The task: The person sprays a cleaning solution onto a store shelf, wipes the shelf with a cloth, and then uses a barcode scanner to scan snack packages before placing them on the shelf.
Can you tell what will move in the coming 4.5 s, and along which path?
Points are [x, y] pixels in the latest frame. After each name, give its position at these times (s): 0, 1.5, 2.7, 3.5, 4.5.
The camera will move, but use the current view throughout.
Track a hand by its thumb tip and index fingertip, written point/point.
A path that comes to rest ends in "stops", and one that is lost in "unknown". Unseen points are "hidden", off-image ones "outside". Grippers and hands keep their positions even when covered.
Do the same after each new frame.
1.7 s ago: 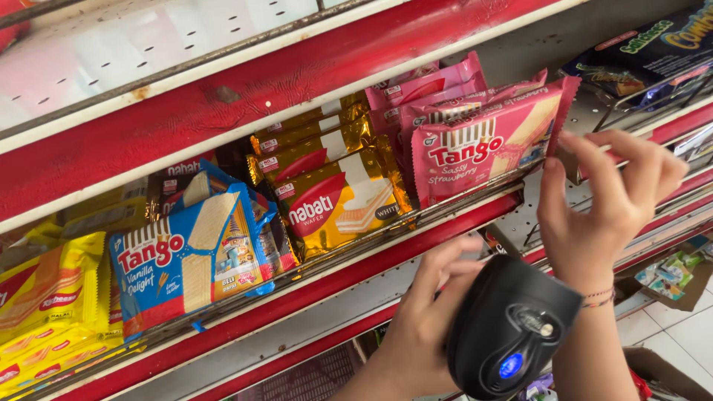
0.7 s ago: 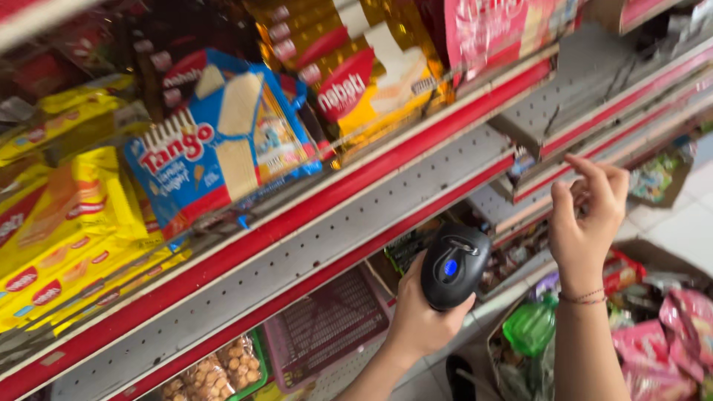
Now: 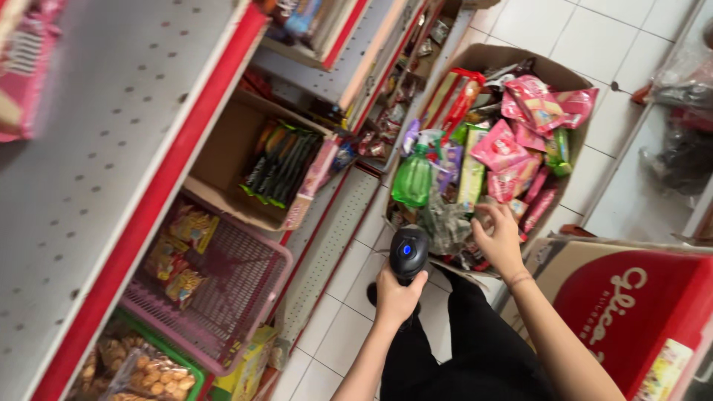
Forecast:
black handheld barcode scanner: [409, 252] [378, 233] [309, 341] [227, 366] outside
pink Nabati wafer pack: [498, 148] [445, 203] [331, 222] [216, 365] hidden
left hand: [423, 271]/[412, 255] [408, 259]/[393, 224] [329, 352]/[311, 338] [273, 392]/[258, 359] unknown
right hand: [472, 221]/[476, 204] [492, 186]/[472, 160] [370, 213]/[364, 193] [345, 322]/[295, 301] unknown

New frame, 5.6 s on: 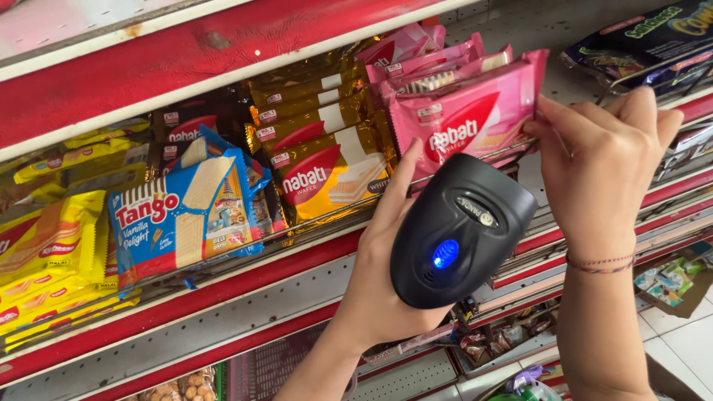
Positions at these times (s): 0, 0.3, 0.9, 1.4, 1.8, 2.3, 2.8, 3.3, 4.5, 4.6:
black handheld barcode scanner: [460, 232] [464, 252] [454, 268] [396, 339] outside outside outside outside outside outside
pink Nabati wafer pack: [468, 120] [479, 119] [457, 147] stops
pink Tango strawberry wafer pack: outside outside outside outside outside outside outside outside [459, 361] [446, 352]
left hand: [456, 280]/[455, 203] [458, 306]/[463, 220] [457, 311]/[453, 251] [411, 372]/[405, 329] outside outside outside outside outside outside
right hand: [543, 136]/[545, 120] [550, 141]/[545, 120] [552, 162]/[559, 137] [507, 275]/[525, 258] [458, 392]/[468, 372] outside outside outside [474, 399]/[471, 377] [461, 396]/[459, 370]

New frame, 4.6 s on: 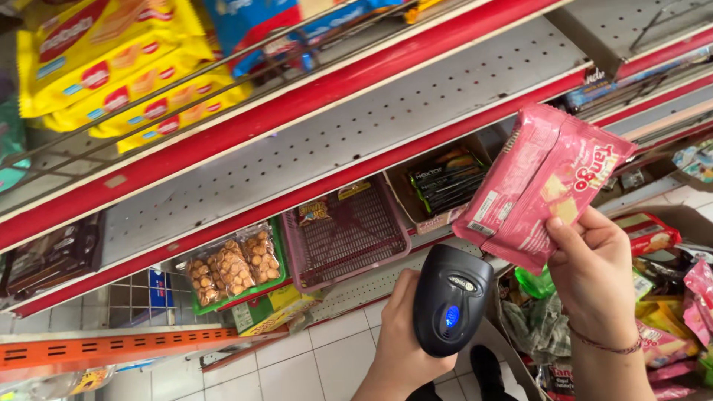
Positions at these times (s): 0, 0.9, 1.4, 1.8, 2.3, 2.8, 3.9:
black handheld barcode scanner: [451, 301] [342, 328] [342, 306] [393, 300] [539, 188] [677, 38] [681, 10]
pink Tango strawberry wafer pack: [543, 186] [421, 220] [388, 249] [448, 226] [653, 54] outside outside
left hand: [455, 325]/[447, 288] [381, 344]/[344, 273] [358, 332]/[362, 263] [397, 277]/[365, 209] [547, 237]/[534, 118] [652, 109]/outside [643, 88]/outside
right hand: [556, 226]/[552, 206] [468, 243]/[454, 225] [427, 286]/[418, 270] [490, 242]/[503, 200] [663, 86]/outside outside outside

